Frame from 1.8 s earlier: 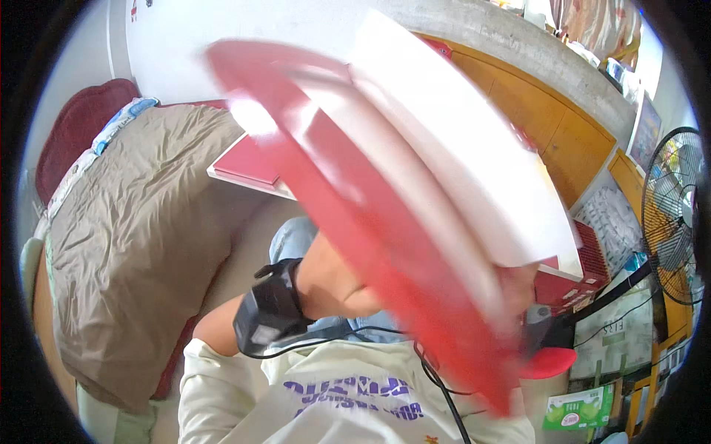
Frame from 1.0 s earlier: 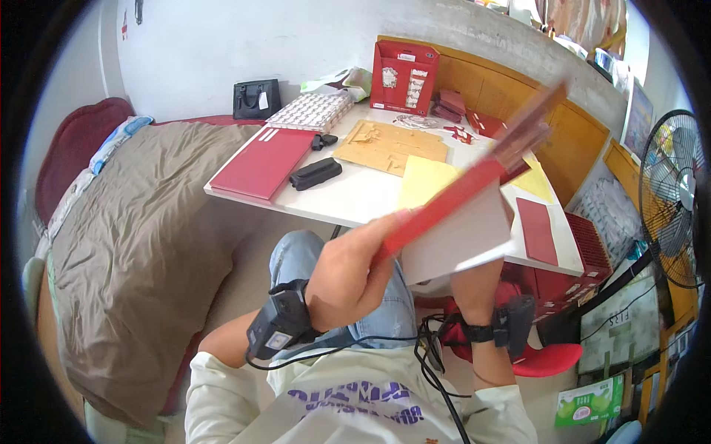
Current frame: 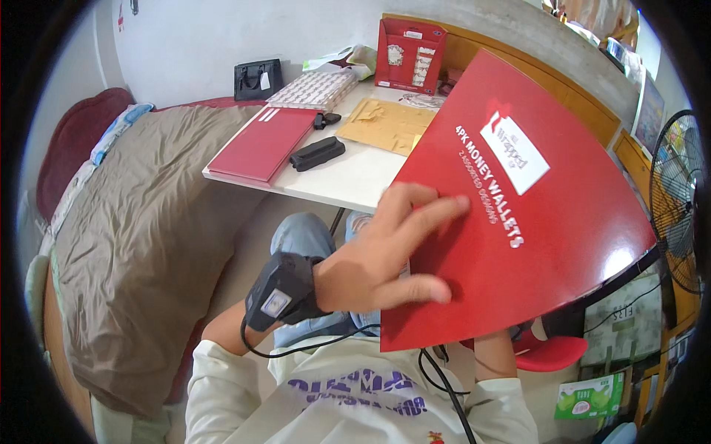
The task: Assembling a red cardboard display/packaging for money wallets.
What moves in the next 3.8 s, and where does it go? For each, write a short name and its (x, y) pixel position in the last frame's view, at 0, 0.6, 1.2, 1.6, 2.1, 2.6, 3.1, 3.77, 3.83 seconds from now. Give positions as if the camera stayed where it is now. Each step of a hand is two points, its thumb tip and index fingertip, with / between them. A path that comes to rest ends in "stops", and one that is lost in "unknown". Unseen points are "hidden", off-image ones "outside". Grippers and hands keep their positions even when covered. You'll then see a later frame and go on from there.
red cardboard money wallet display box: (511, 216) (338, 183) (363, 183) (378, 209) (449, 144) (467, 182) (468, 183) (477, 185) (477, 185)
left hand: (440, 328)/(453, 199) (376, 251)/(398, 173) (304, 210)/(370, 162) (250, 182)/(327, 146) (420, 213)/(384, 123) (439, 266)/(414, 140) (443, 248)/(414, 145) (439, 229)/(421, 156) (435, 222)/(420, 155)
right hand: (395, 265)/(439, 160) (355, 275)/(400, 156) (387, 213)/(455, 146) (461, 184)/(473, 162) (519, 183)/(506, 158) (530, 230)/(471, 175) (467, 220)/(434, 193) (455, 218)/(425, 192) unknown

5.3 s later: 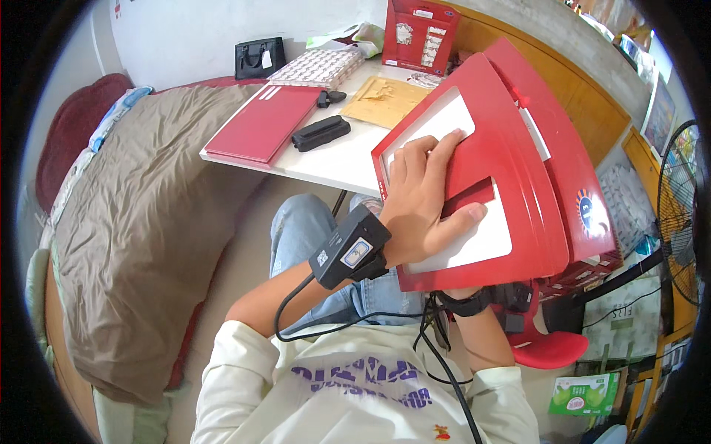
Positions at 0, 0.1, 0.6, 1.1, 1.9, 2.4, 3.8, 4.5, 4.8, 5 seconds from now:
red cardboard money wallet display box: (491, 178) (492, 176) (477, 177) (421, 175) (407, 230) (388, 229) (374, 239) (550, 234) (569, 253) (566, 260)
small red cardboard punch-out scrap: hidden hidden hidden hidden hidden hidden (376, 107) (464, 93) (477, 92) (483, 92)
left hand: (473, 214)/(447, 138) (482, 220)/(452, 126) (474, 254)/(466, 150) (411, 191)/(408, 129) (370, 173)/(387, 156) (354, 179)/(370, 160) (369, 106)/(385, 99) (468, 75)/(477, 75) (478, 91)/(482, 92) (475, 100)/(478, 100)

